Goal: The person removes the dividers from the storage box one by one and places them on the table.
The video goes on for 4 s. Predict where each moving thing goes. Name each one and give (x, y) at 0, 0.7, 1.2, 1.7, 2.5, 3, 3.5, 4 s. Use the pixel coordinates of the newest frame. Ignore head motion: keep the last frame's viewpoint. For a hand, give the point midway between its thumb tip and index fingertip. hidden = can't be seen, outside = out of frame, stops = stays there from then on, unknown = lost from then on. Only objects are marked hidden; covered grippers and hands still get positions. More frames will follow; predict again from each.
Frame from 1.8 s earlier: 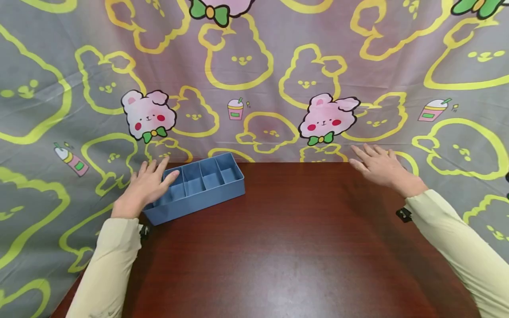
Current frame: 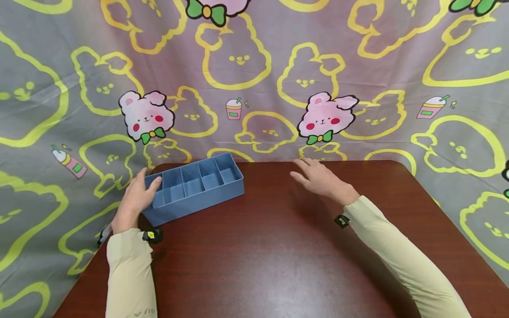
left hand: (150, 172) (146, 181) (144, 184) (142, 185) (141, 192) stops
right hand: (292, 168) (281, 174) (271, 176) (262, 179) (251, 181) (246, 181) (243, 181) (240, 180)

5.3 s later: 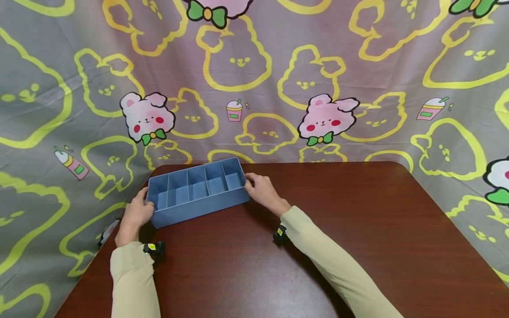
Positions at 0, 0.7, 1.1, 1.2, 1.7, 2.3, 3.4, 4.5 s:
blue storage box: (198, 192) (200, 192) (202, 191) (202, 191) (205, 190) (208, 190) (216, 188) (224, 188)
blue plastic divider: (224, 177) (226, 177) (228, 177) (229, 177) (231, 177) (234, 177) (242, 175) (250, 176)
left hand: (145, 195) (147, 194) (150, 193) (150, 193) (153, 192) (157, 190) (166, 188) (173, 187)
right hand: (244, 178) (247, 179) (249, 180) (249, 180) (250, 179) (254, 178) (262, 178) (270, 179)

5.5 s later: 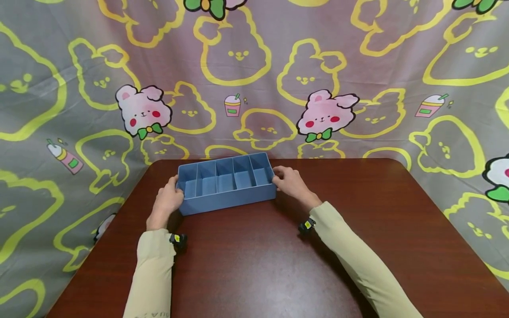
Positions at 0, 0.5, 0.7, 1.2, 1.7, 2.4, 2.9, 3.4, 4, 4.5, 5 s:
blue storage box: (226, 183) (230, 183) (232, 182) (235, 182) (237, 180) (243, 180) (246, 178) (250, 178) (252, 177) (254, 177) (256, 177)
blue plastic divider: (252, 171) (256, 171) (258, 171) (260, 171) (263, 169) (269, 169) (271, 168) (275, 168) (277, 168) (280, 167) (282, 168)
left hand: (176, 182) (180, 181) (183, 180) (184, 180) (188, 178) (194, 176) (198, 175) (201, 173) (203, 174) (206, 174) (208, 173)
right hand: (272, 174) (275, 174) (277, 174) (280, 174) (283, 173) (290, 173) (293, 173) (296, 172) (298, 172) (300, 172) (304, 172)

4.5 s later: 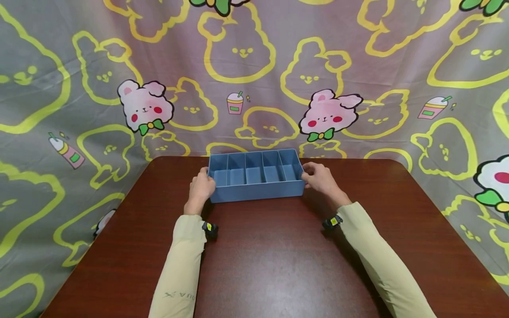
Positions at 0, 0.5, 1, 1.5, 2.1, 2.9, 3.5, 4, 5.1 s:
blue storage box: (256, 176) (258, 175) (261, 175) (264, 175) (267, 175) (272, 174) (275, 173) (279, 172) (282, 174)
blue plastic divider: (282, 166) (284, 167) (286, 166) (289, 166) (292, 166) (297, 166) (299, 166) (304, 165) (306, 166)
left hand: (207, 171) (210, 171) (213, 170) (217, 170) (221, 169) (226, 168) (229, 166) (232, 166) (234, 166)
right hand: (302, 172) (305, 172) (308, 172) (311, 172) (315, 172) (320, 172) (322, 172) (326, 172) (328, 173)

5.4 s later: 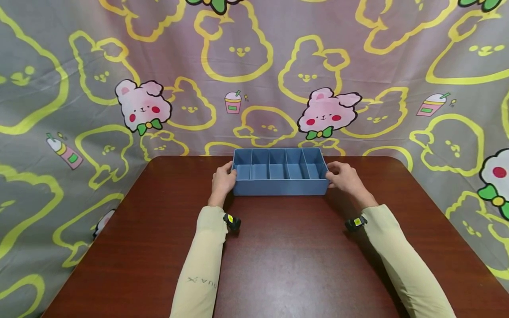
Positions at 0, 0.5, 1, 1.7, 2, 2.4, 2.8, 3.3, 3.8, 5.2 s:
right hand: (327, 171) (327, 171) (328, 172) (331, 168) (331, 163) (330, 161) (326, 161) (321, 162) (316, 160) (309, 159)

